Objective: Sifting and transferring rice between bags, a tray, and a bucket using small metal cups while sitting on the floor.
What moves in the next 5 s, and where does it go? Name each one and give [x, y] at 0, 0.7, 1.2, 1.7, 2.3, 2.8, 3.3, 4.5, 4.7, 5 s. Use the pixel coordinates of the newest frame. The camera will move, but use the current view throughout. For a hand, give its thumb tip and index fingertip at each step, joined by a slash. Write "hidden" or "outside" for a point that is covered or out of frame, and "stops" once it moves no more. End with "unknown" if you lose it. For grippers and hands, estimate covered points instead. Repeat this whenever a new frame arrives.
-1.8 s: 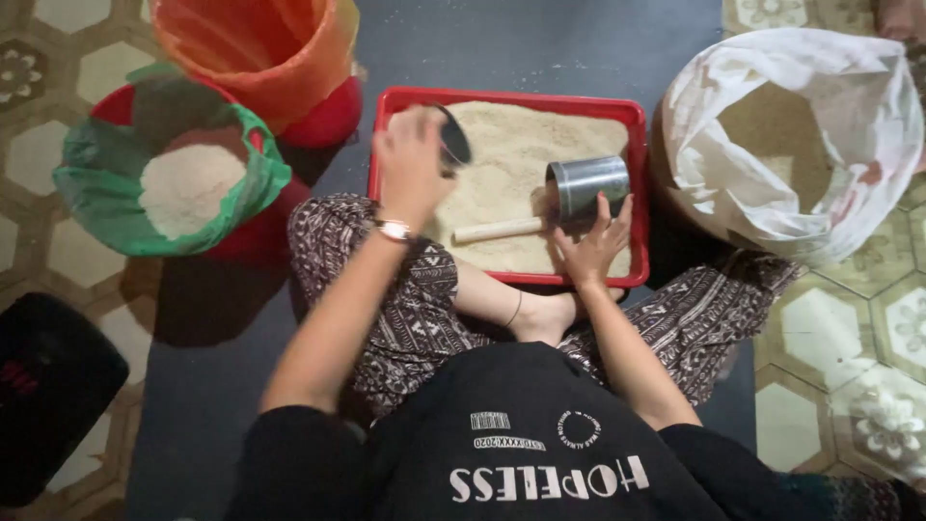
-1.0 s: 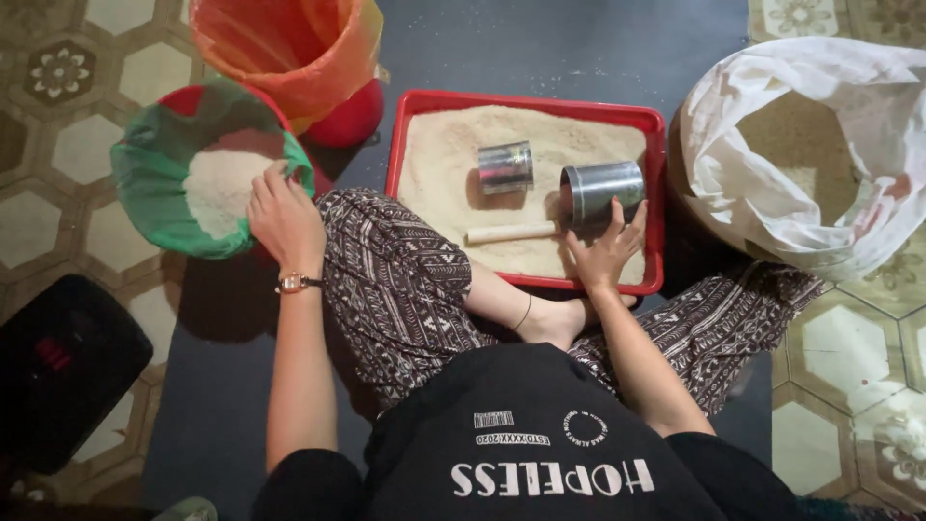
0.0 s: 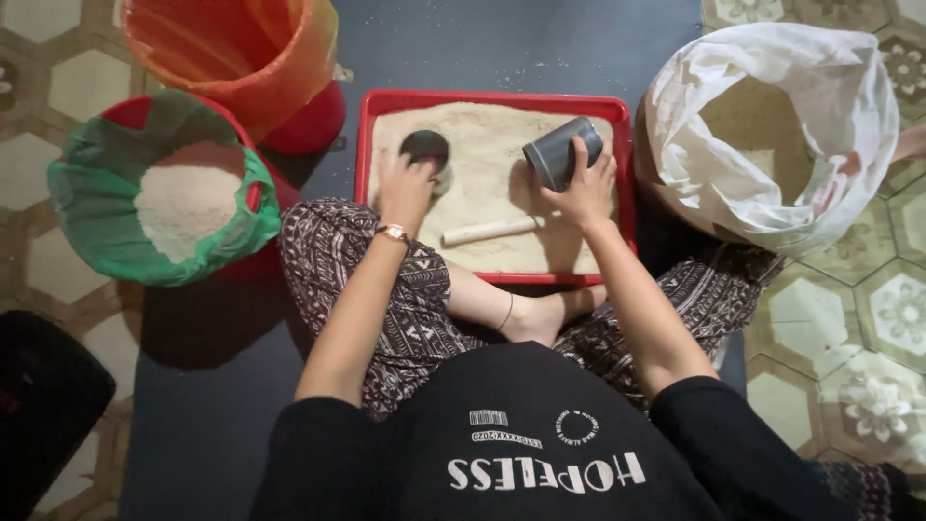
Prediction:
small steel cup: [424, 155] [400, 165] [401, 166] [400, 166] [403, 169] [453, 178] [469, 170] [465, 172] stops
large steel cup: [563, 152] [549, 146] [549, 146] [549, 146] [549, 146] [517, 162] [526, 116] [571, 177] stops
white leveling stick: [491, 230] [491, 230] [491, 230] [491, 230] [491, 230] [491, 230] [491, 230] [452, 139] [478, 169] [482, 230]
left hand: [435, 181]/[431, 171] [414, 178]/[411, 173] [416, 180]/[410, 174] [415, 180]/[411, 177] [418, 182]/[415, 174] [454, 181]/[444, 165] [474, 194]/[477, 191] [454, 154]/[443, 141] [477, 179]/[471, 167] [473, 206]/[459, 191]
right hand: [541, 193]/[575, 134] [611, 215]/[617, 215] [612, 214]/[634, 191] [610, 205]/[627, 169] [568, 188]/[594, 154] [492, 192]/[538, 140] [503, 167]/[548, 94] [537, 206]/[592, 173] [540, 210]/[591, 173] [540, 213]/[590, 175]

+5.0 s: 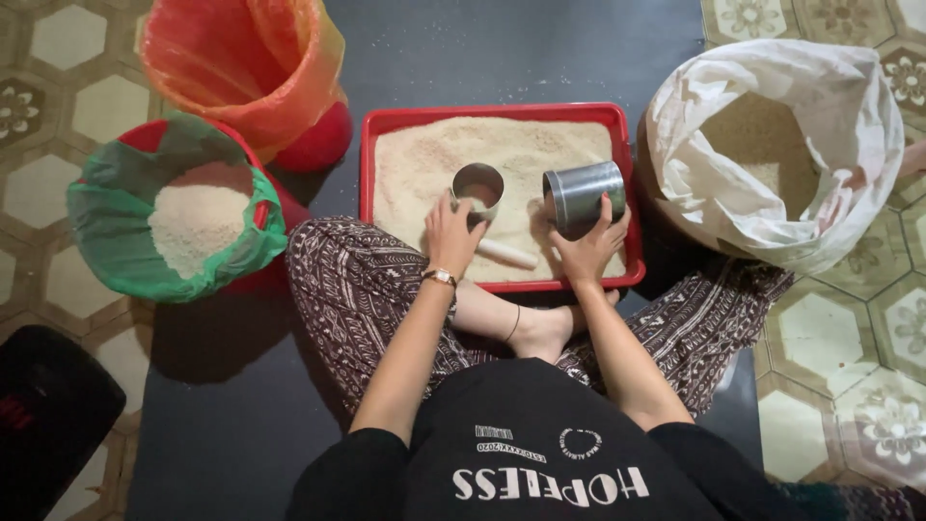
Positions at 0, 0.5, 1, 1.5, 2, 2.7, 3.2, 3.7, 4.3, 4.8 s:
small steel cup: [476, 194] [251, 282] [158, 250] [242, 135] [519, 189] [499, 194] [495, 206] [489, 213] stops
large steel cup: [584, 197] [589, 195] [591, 190] [591, 192] [597, 192] [604, 193] [599, 192] [593, 193] stops
left hand: [487, 223]/[474, 208] [292, 280]/[182, 296] [189, 283]/[157, 212] [311, 132]/[286, 106] [559, 217]/[589, 155] [504, 228]/[562, 168] [559, 211]/[580, 182] [532, 251]/[562, 194] [515, 261]/[552, 201] [515, 265]/[552, 203]
right hand: [554, 231]/[605, 195] [555, 227]/[610, 192] [557, 225]/[613, 190] [557, 226]/[613, 192] [568, 227]/[612, 192] [559, 221]/[613, 194] [575, 220]/[615, 194] [574, 214]/[613, 189] [566, 214]/[609, 189] [556, 217]/[610, 190]

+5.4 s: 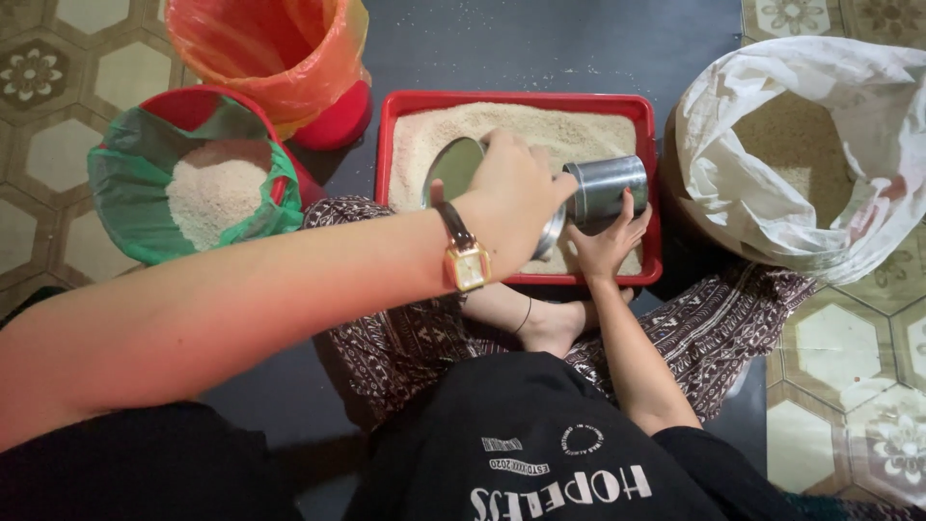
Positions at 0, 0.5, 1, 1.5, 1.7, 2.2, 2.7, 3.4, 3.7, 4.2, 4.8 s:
small steel cup: [488, 195] [464, 161] [460, 148] [495, 191] [490, 183] [509, 187] [505, 193] [505, 193] [505, 193] [456, 199] [100, 134]
large steel cup: [605, 191] [605, 189] [597, 161] [571, 178] [585, 158] [593, 149] [595, 194] [592, 195] [590, 194] [593, 182] [593, 182]
white leveling stick: [512, 242] [512, 242] [512, 242] [512, 242] [512, 242] [512, 242] [505, 241] [497, 163] [522, 221] [511, 239] [511, 239]
left hand: [531, 250]/[548, 180] [484, 184]/[534, 143] [466, 156]/[467, 159] [494, 195]/[491, 179] [504, 206]/[507, 197] [515, 211]/[525, 199] [518, 242]/[517, 240] [499, 169]/[499, 152] [521, 214]/[517, 195] [440, 212]/[439, 214] [111, 187]/[115, 180]
right hand: [570, 220]/[627, 189] [570, 222]/[627, 189] [566, 198]/[606, 154] [552, 193]/[601, 170] [556, 185]/[615, 145] [561, 177]/[619, 137] [562, 228]/[612, 194] [559, 229]/[610, 197] [554, 228]/[609, 197] [654, 233]/[657, 246] [633, 237]/[661, 227]

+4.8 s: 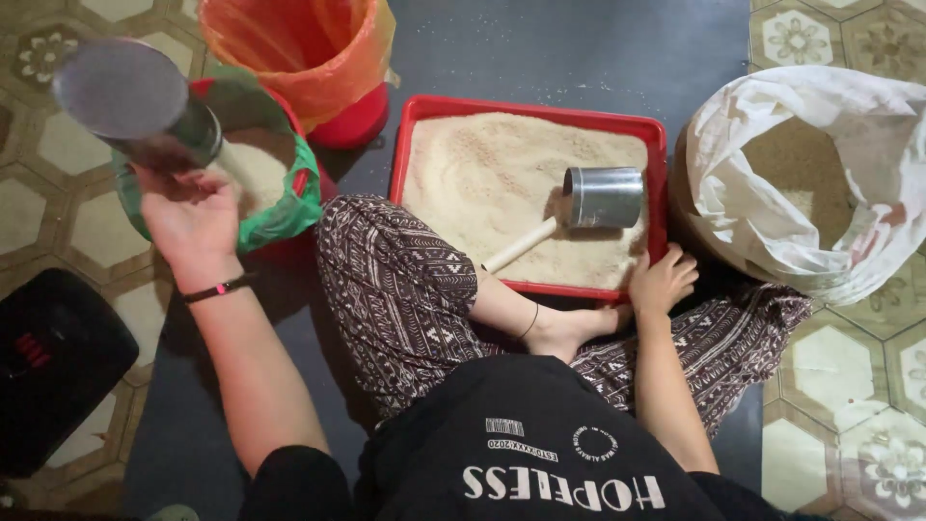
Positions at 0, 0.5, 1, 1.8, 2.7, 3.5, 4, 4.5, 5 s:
small steel cup: [142, 109] [445, 144] [501, 196] [522, 188] [511, 190] [512, 187] [489, 168] [195, 153] [410, 122]
large steel cup: [603, 198] [601, 178] [559, 189] [601, 155] [614, 199] [614, 199] [614, 199] [614, 199] [612, 184]
white leveling stick: [519, 246] [519, 246] [519, 246] [519, 246] [537, 236] stops
left hand: [147, 160]/[152, 154] [430, 155]/[431, 158] [489, 185]/[486, 192] [528, 209]/[524, 210] [531, 250]/[522, 231] [517, 221]/[514, 206] [483, 196]/[481, 193] [196, 195]/[212, 178] [390, 142]/[391, 141]
right hand: [643, 254]/[672, 246] [563, 199]/[623, 159] [536, 219]/[578, 167] [570, 185]/[636, 140] [625, 245]/[657, 238] [624, 244]/[655, 240] [623, 243]/[652, 238] [628, 241]/[657, 236] [578, 202]/[637, 160]

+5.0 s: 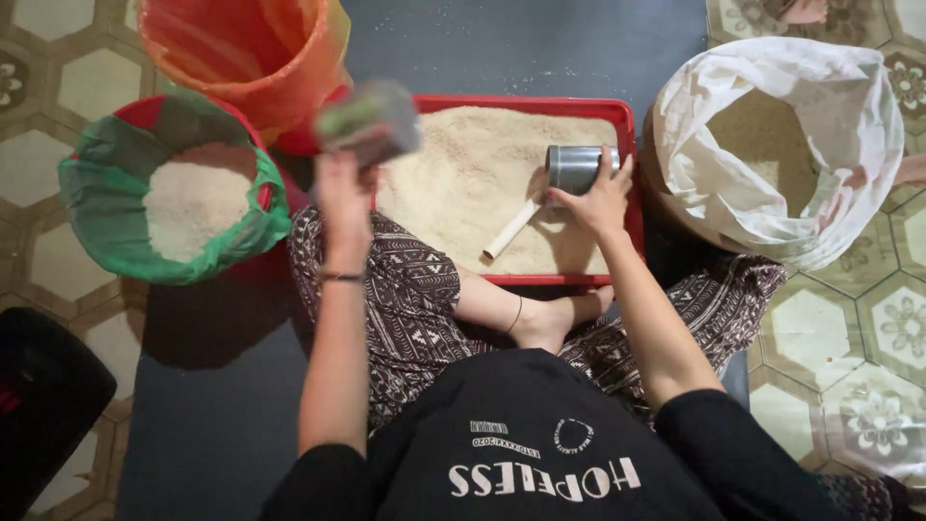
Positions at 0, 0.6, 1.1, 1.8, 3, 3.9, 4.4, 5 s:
small steel cup: [368, 124] [456, 175] [528, 216] [482, 207] [499, 195] [500, 213] [501, 211] [359, 226]
large steel cup: [582, 169] [569, 147] [597, 166] [582, 199] [591, 177] [587, 192] stops
white leveling stick: [514, 229] [514, 229] [514, 229] [514, 229] [514, 229] [505, 184] [508, 240] [508, 240]
left hand: [348, 148]/[349, 147] [457, 180]/[454, 179] [531, 230]/[525, 229] [492, 216]/[483, 218] [513, 207]/[508, 209] [501, 189]/[499, 179] [519, 238]/[502, 184] [371, 246]/[265, 235]
right hand: [549, 192]/[604, 144] [527, 173]/[565, 123] [582, 210]/[585, 151] [543, 222]/[577, 183] [558, 193]/[598, 160] [555, 199]/[581, 169] stops

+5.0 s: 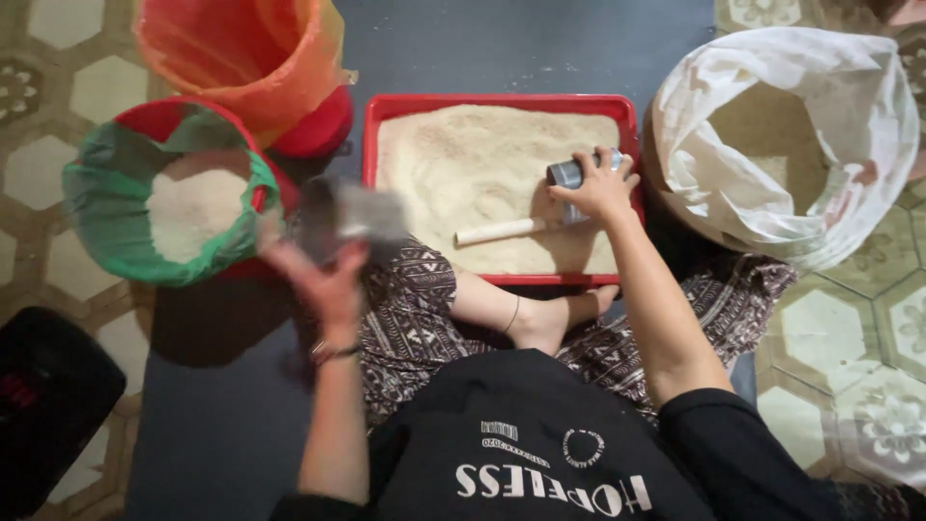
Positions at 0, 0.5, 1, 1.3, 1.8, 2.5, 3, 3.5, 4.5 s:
small steel cup: [352, 220] [129, 252] [99, 207] [347, 175] [471, 181] [493, 183] [492, 187] [478, 185] [467, 183]
large steel cup: [582, 184] [580, 181] [575, 182] [562, 159] [563, 169] [562, 137] [591, 175] [599, 193] [599, 197]
left hand: [364, 240]/[259, 230] [180, 264]/[79, 217] [168, 222]/[116, 155] [374, 178]/[335, 144] [491, 191]/[484, 185] [513, 203]/[506, 204] [505, 207]/[511, 199] [512, 227]/[505, 229] [489, 198]/[471, 172]
right hand: [549, 188]/[574, 156] [546, 191]/[568, 155] [557, 209]/[575, 155] [552, 210]/[539, 159] [527, 201]/[565, 154] [529, 176]/[577, 122] [560, 207]/[589, 166] [563, 227]/[600, 193] [562, 225]/[599, 195]

